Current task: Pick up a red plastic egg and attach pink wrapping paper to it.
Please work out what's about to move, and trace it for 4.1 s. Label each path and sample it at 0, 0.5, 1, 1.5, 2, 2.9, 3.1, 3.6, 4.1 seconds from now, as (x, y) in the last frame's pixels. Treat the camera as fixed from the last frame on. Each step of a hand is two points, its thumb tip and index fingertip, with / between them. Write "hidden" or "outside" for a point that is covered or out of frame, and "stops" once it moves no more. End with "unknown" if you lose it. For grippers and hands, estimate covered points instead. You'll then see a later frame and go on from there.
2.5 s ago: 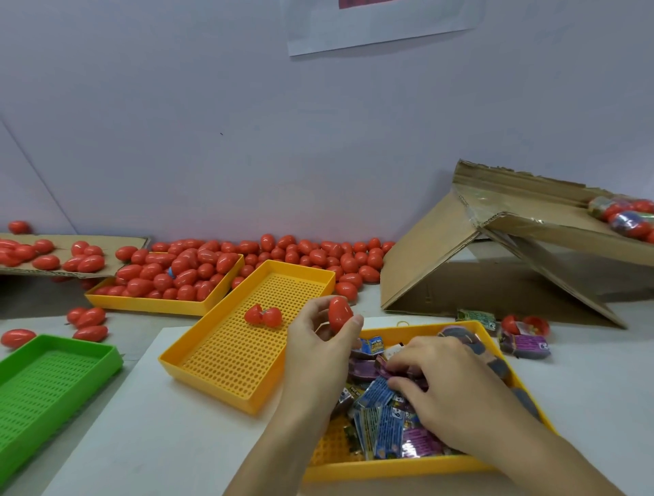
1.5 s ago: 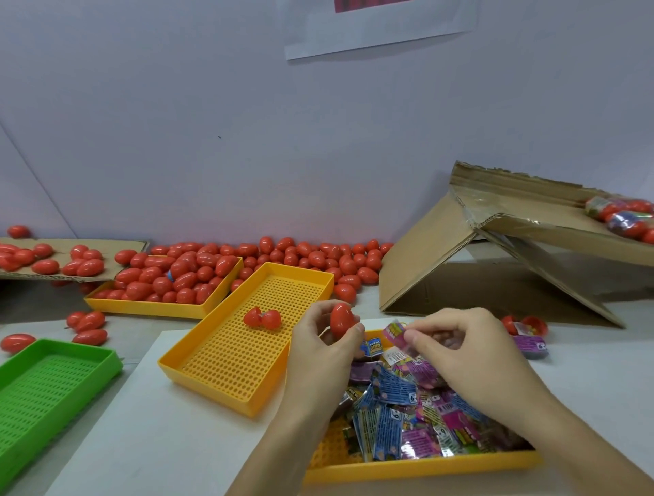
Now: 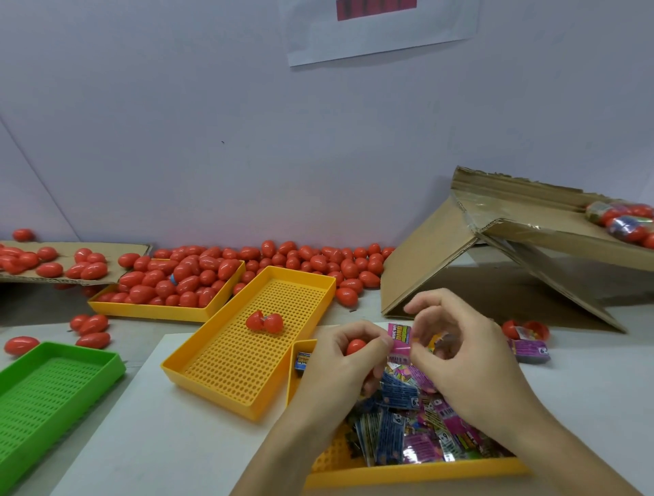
red plastic egg: (356, 348) (363, 357) (365, 362) (368, 365) (355, 350) (351, 349) (352, 350) (358, 337) (381, 341)
pink wrapper sleeve: (400, 341) (407, 362) (408, 376) (421, 358) (396, 347) (388, 342) (393, 346) (405, 323) (399, 323)
left hand: (396, 339)/(399, 357) (401, 352)/(403, 376) (405, 357)/(403, 379) (429, 372)/(411, 355) (390, 334)/(390, 339) (384, 333)/(392, 346) (386, 332)/(394, 345) (378, 341)/(376, 328) (406, 356)/(386, 328)
right hand: (403, 346)/(399, 314) (410, 361)/(384, 310) (402, 372)/(383, 313) (420, 327)/(404, 305) (396, 334)/(389, 311) (400, 346)/(385, 333) (398, 345)/(382, 343) (411, 321)/(405, 319) (405, 326)/(401, 324)

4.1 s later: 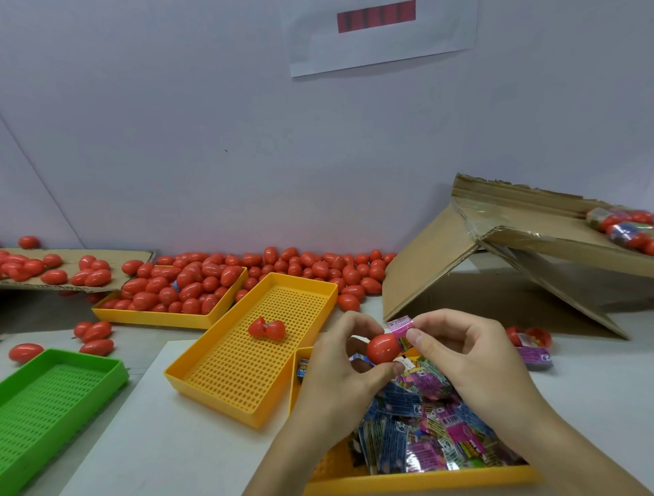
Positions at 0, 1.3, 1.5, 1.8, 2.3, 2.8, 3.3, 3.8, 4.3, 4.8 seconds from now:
red plastic egg: (383, 349) (393, 352) (393, 353) (393, 352) (396, 355) (395, 356) (380, 328) (389, 349) (397, 346) (393, 342)
pink wrapper sleeve: (401, 330) (407, 337) (406, 338) (407, 339) (407, 345) (405, 346) (385, 320) (392, 335) (396, 331) (390, 337)
left hand: (408, 363)/(388, 335) (415, 366)/(388, 322) (416, 368)/(389, 322) (415, 366)/(389, 323) (419, 369)/(393, 323) (417, 368)/(395, 326) (396, 334)/(387, 322) (397, 323)/(414, 332) (405, 325)/(425, 342) (405, 324)/(427, 350)
right hand: (407, 333)/(402, 332) (411, 346)/(409, 306) (408, 347)/(407, 310) (407, 345)/(403, 313) (407, 345)/(406, 314) (404, 349)/(400, 316) (385, 359)/(388, 316) (378, 372)/(378, 324) (386, 369)/(380, 324) (390, 370)/(380, 324)

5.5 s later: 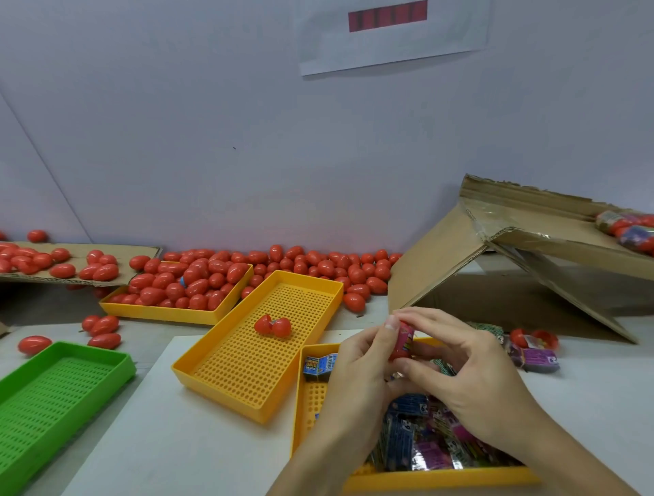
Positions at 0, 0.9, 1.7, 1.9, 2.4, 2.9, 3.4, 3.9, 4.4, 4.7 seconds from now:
red plastic egg: (402, 340) (414, 322) (413, 327) (408, 332) (413, 337) (402, 353) (403, 336) (410, 337) (425, 338) (424, 338)
pink wrapper sleeve: (403, 336) (415, 313) (415, 320) (408, 326) (414, 332) (394, 353) (398, 341) (406, 343) (426, 339) (425, 339)
left hand: (396, 317)/(425, 325) (400, 325)/(406, 317) (400, 343)/(407, 346) (399, 319)/(407, 320) (408, 329)/(432, 329) (424, 335)/(441, 359) (423, 328)/(440, 335) (427, 338)/(437, 347) (412, 322)/(455, 343) (411, 330)/(451, 349)
right hand: (400, 365)/(387, 315) (419, 342)/(406, 300) (414, 346)/(411, 303) (408, 351)/(399, 306) (417, 349)/(405, 308) (416, 371)/(382, 331) (417, 357)/(389, 322) (416, 362)/(396, 314) stops

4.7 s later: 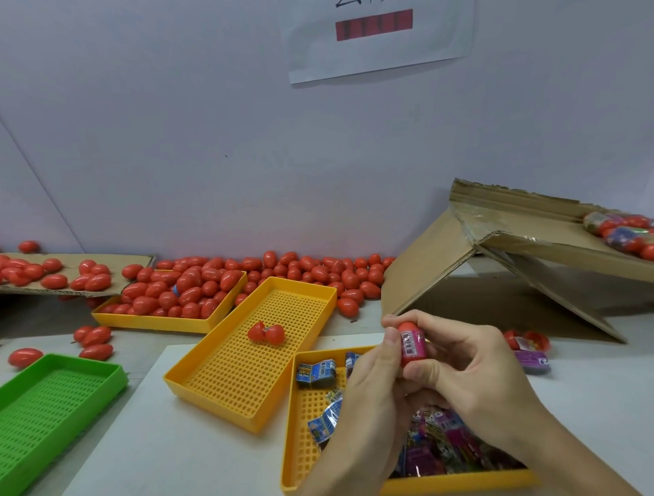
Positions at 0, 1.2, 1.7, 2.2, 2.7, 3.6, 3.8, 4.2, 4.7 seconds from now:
red plastic egg: (412, 344) (398, 344) (395, 341) (376, 335) (504, 189) (590, 227) stops
pink wrapper sleeve: (413, 345) (398, 342) (397, 338) (378, 332) (503, 183) (587, 223) stops
red plastic egg: (347, 308) (347, 308) (347, 308) (347, 308) (350, 304) (353, 299) (350, 292) (374, 333) (382, 336)
left hand: (401, 335)/(440, 354) (382, 326)/(402, 342) (387, 328)/(395, 334) (380, 328)/(371, 327) (506, 187)/(470, 199) (358, 300)/(339, 290) (366, 290)/(352, 283) (388, 342)/(381, 323) (384, 335)/(381, 320)
right hand: (401, 367)/(385, 325) (394, 367)/(390, 315) (399, 355)/(385, 313) (400, 350)/(389, 309) (399, 344)/(394, 315) (403, 350)/(384, 337) (406, 349)/(387, 333) (399, 345)/(393, 314) (398, 350)/(387, 317)

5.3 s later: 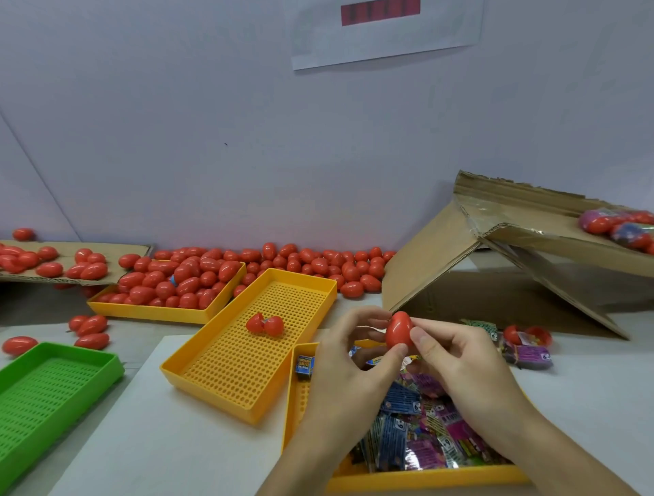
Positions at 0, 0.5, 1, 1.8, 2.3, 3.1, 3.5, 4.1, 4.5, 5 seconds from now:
red plastic egg: (400, 332) (396, 332) (366, 317) (338, 319) (348, 333) (350, 345) (345, 344) (354, 348) (357, 349) (360, 351)
left hand: (411, 345)/(401, 317) (405, 336)/(398, 316) (368, 322)/(362, 307) (350, 324)/(345, 315) (384, 348)/(374, 327) (393, 328)/(396, 338) (384, 321)/(391, 333) (393, 327)/(396, 338) (395, 329)/(400, 342) (399, 330)/(406, 341)
right hand: (414, 331)/(390, 314) (414, 328)/(394, 315) (421, 318)/(399, 315) (414, 372)/(406, 371) (415, 332)/(407, 330) (410, 333)/(395, 331) (401, 344)/(393, 353) (404, 345)/(392, 337) (413, 329)/(402, 361) (414, 325)/(406, 372)

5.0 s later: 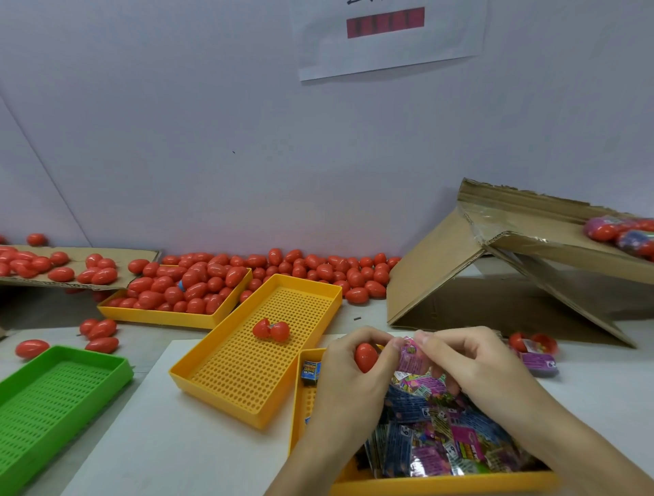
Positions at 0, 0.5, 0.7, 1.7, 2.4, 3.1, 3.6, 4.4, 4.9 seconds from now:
red plastic egg: (366, 357) (364, 356) (365, 355) (369, 359) (365, 355) (392, 343) (398, 344) stops
pink wrapper sleeve: (412, 356) (409, 355) (413, 348) (409, 343) (406, 347) (421, 330) (415, 331) (409, 333) (418, 345)
left hand: (404, 337)/(411, 348) (402, 331)/(411, 355) (405, 330)/(417, 349) (406, 338)/(413, 355) (398, 338)/(409, 356) (409, 345)/(399, 330) (412, 350)/(399, 332) (414, 352)/(395, 335) (411, 348)/(401, 332)
right hand: (419, 332)/(411, 379) (416, 338)/(396, 359) (420, 331)/(408, 354) (423, 333)/(398, 339) (411, 334)/(395, 341) (429, 316)/(417, 322) (420, 324)/(413, 322) (415, 339)/(411, 311) (425, 340)/(407, 326)

